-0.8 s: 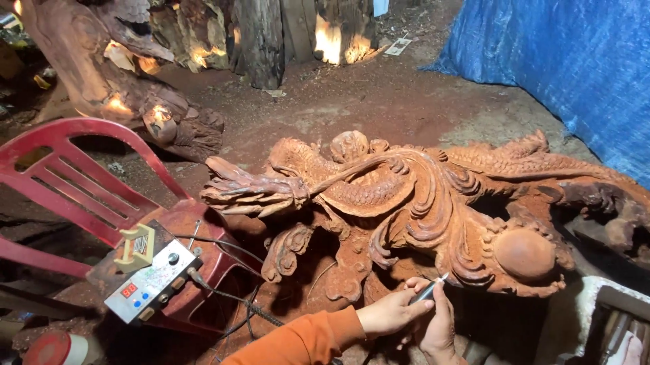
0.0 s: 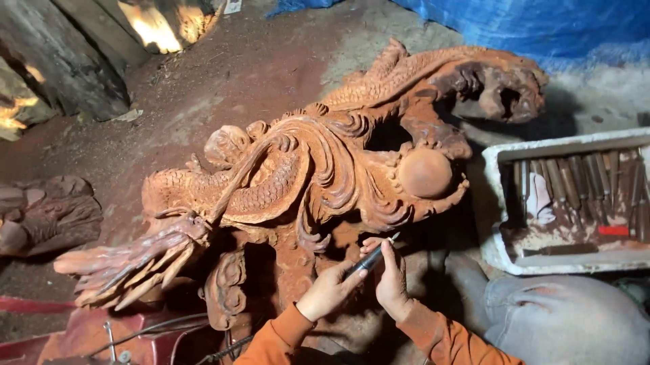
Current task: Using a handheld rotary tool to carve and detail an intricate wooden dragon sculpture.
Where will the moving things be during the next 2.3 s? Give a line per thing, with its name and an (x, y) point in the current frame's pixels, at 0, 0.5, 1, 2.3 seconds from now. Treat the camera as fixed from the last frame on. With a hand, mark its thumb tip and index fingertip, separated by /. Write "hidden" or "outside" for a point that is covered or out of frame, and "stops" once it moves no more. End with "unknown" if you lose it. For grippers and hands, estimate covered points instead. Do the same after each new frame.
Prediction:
handheld rotary carving tool: (368, 261) (375, 253) (383, 261) (381, 263)
left hand: (361, 275)/(358, 278) (372, 267)/(364, 268) (379, 277)/(372, 278) (376, 283)/(371, 281)
right hand: (387, 243)/(368, 247) (394, 234)/(377, 241) (406, 234)/(383, 232) (401, 240)/(384, 252)

